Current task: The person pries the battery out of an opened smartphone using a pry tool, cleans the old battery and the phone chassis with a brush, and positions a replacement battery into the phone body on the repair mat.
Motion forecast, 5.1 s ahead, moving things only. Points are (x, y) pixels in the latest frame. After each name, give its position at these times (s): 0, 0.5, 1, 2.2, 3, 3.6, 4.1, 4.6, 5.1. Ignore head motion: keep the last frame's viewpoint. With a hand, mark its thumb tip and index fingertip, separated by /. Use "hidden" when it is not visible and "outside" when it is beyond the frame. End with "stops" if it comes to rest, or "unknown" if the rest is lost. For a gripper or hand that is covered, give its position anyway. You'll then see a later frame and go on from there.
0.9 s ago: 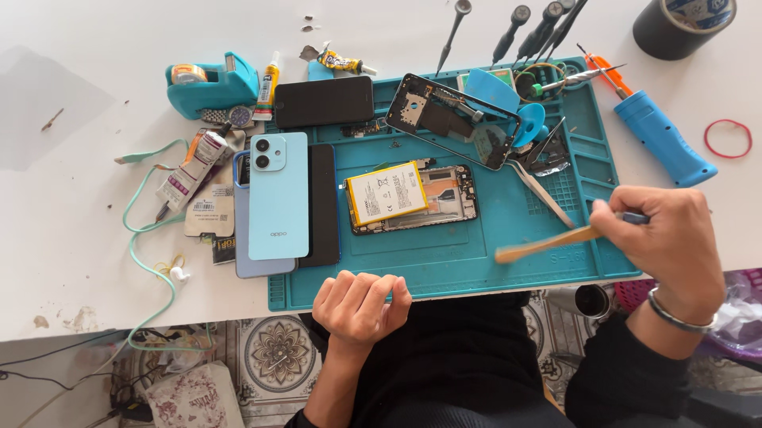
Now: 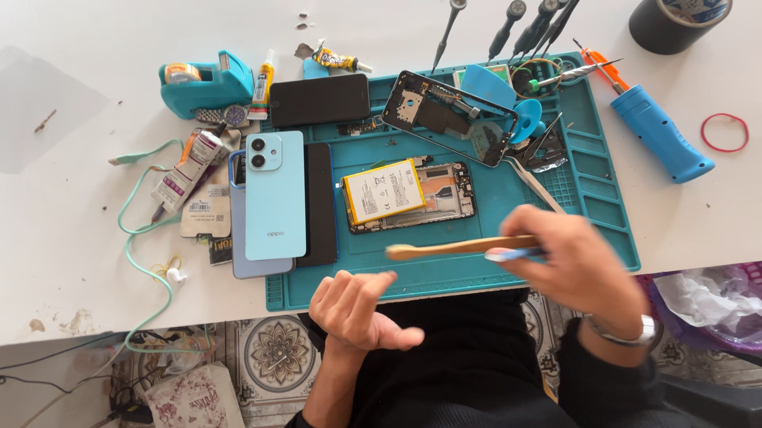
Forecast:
wooden brush: (464, 247) (439, 256) (439, 256) (439, 256) (439, 256) (439, 256) (439, 256) (439, 256) (423, 253)
blue-handled metal pry tool: (530, 252) (593, 221) (593, 170) (567, 179) (570, 178) (577, 178) (574, 176) (596, 192) (473, 240)
left hand: (430, 322)/(386, 277) (411, 258)/(390, 243) (406, 256)/(392, 237) (405, 258)/(391, 241) (407, 257)/(395, 242) (407, 259)/(393, 244) (406, 259)/(394, 244) (405, 259)/(391, 244) (387, 257)/(373, 233)
right hand: (494, 261)/(511, 243) (550, 219)/(542, 205) (592, 155)/(583, 167) (564, 164)/(563, 181) (573, 160)/(565, 183) (570, 160)/(567, 183) (570, 161)/(566, 183) (580, 166)/(577, 190) (443, 269)/(440, 250)

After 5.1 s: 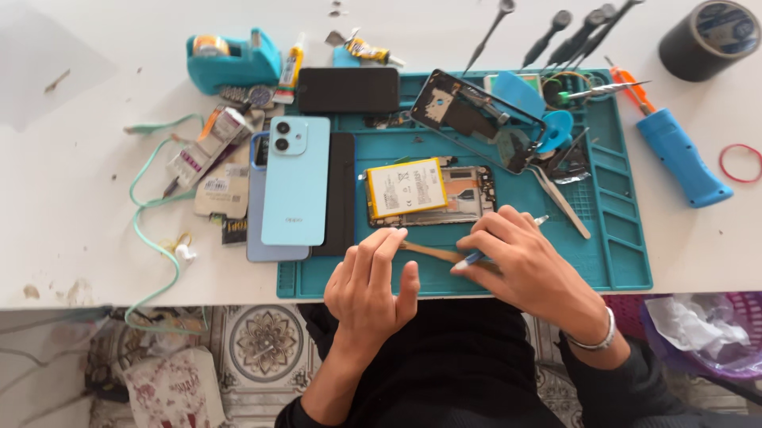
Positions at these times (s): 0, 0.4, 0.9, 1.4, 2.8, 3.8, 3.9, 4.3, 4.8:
wooden brush: (445, 254) (584, 208) (584, 228) (572, 231) (571, 264) (530, 269) (521, 272) (533, 262) (572, 217)
blue-handled metal pry tool: (498, 246) (642, 219) (640, 223) (621, 227) (613, 245) (564, 257) (553, 260) (566, 246) (626, 210)
left hand: (413, 255)/(399, 229) (424, 258)/(412, 240) (426, 258)/(415, 246) (427, 258)/(414, 246) (428, 256)/(414, 245) (430, 255)/(414, 246) (430, 255)/(414, 246) (421, 262)/(411, 268) (416, 265)/(406, 275)
right hand: (463, 272)/(463, 253) (616, 217)/(611, 205) (601, 228)/(604, 227) (587, 219)/(600, 227) (583, 238)/(594, 242) (540, 253)/(552, 254) (532, 253)/(548, 255) (536, 240)/(546, 244) (590, 198)/(611, 214)

